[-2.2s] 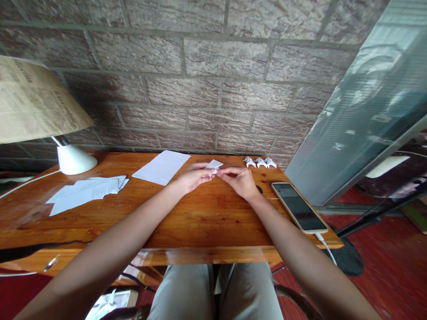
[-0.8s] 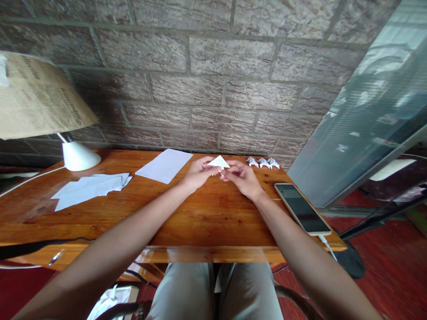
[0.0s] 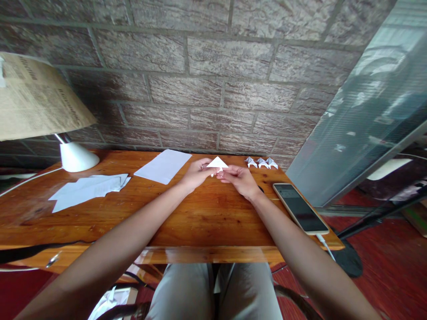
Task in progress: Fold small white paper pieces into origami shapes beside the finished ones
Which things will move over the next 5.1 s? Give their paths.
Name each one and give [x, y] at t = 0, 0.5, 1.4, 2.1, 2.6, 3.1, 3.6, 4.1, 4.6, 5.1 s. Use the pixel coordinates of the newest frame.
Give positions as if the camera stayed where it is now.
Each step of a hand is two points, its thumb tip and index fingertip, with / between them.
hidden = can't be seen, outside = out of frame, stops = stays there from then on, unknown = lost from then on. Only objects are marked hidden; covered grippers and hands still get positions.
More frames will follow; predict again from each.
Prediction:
small white origami piece: [218, 164] [219, 170] [220, 173] [219, 170] [221, 169] [221, 174] stops
right hand: [220, 174]/[219, 171] [224, 172]/[221, 167] [224, 168]/[222, 169] [224, 173]/[222, 172] [226, 166]/[225, 165] [224, 168]/[223, 166] [224, 168]/[223, 167] [223, 169]/[223, 166] [223, 170]/[221, 168] [224, 170]/[225, 163]

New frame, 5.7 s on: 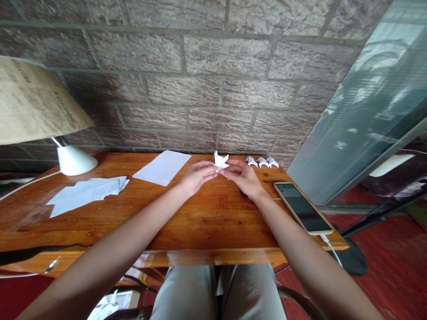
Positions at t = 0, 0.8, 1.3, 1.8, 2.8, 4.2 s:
right hand: [221, 171]/[225, 163] [223, 172]/[218, 169] stops

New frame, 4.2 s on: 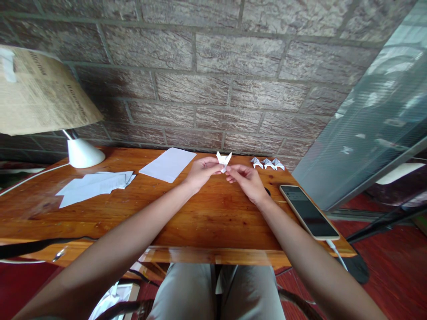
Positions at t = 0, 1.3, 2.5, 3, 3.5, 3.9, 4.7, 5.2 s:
right hand: [227, 169]/[225, 171] [228, 173]/[227, 173] [229, 173]/[226, 171] [235, 164]/[231, 171] [230, 172]/[228, 175] [230, 172]/[228, 176] [228, 176]/[226, 171] [230, 172]/[227, 170]

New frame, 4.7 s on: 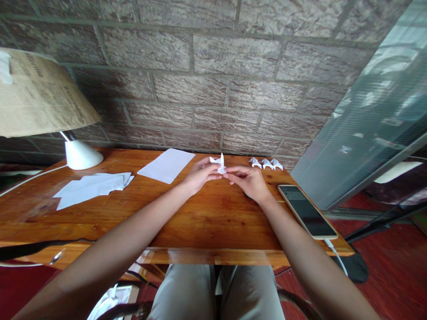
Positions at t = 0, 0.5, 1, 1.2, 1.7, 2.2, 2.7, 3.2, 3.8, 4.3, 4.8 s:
small white origami piece: [220, 164] [221, 167] [223, 171] [224, 172] [223, 173] [225, 174] [226, 174] [226, 173] stops
left hand: [223, 165]/[220, 163] [222, 166]/[220, 156] [225, 171]/[224, 167] [227, 172]/[225, 170] [229, 172]/[226, 172] [228, 172]/[229, 174] [230, 174]/[230, 174] [230, 172]/[229, 169] [230, 171]/[228, 170] [230, 169]/[227, 166] [228, 168]/[226, 167]
right hand: [226, 176]/[224, 171] [228, 172]/[225, 170] [229, 166]/[227, 168] [229, 167]/[227, 169] [229, 173]/[227, 169] [231, 173]/[227, 171] [229, 170]/[228, 172] [230, 166]/[228, 165] [229, 167]/[228, 166] [229, 168]/[230, 161] [230, 168]/[229, 162]

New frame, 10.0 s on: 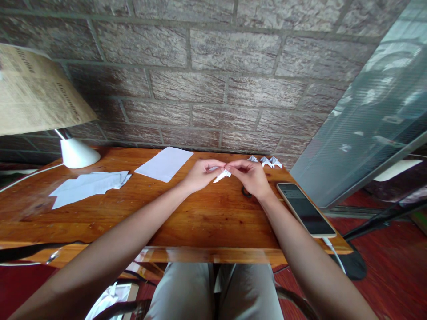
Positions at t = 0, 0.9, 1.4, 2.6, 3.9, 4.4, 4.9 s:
small white origami piece: [223, 174] [225, 173] [225, 172] [224, 171] [220, 161] stops
left hand: [228, 169]/[229, 168] [229, 169]/[229, 164] [229, 168]/[227, 166] [228, 166]/[227, 167] [226, 165]/[220, 166] [224, 165]/[218, 162] [224, 166]/[220, 162]
right hand: [226, 168]/[226, 168] [229, 166]/[228, 158] [228, 167]/[229, 159] [228, 165]/[229, 159] [225, 166]/[226, 165] [224, 172]/[223, 172] [224, 170]/[222, 169]

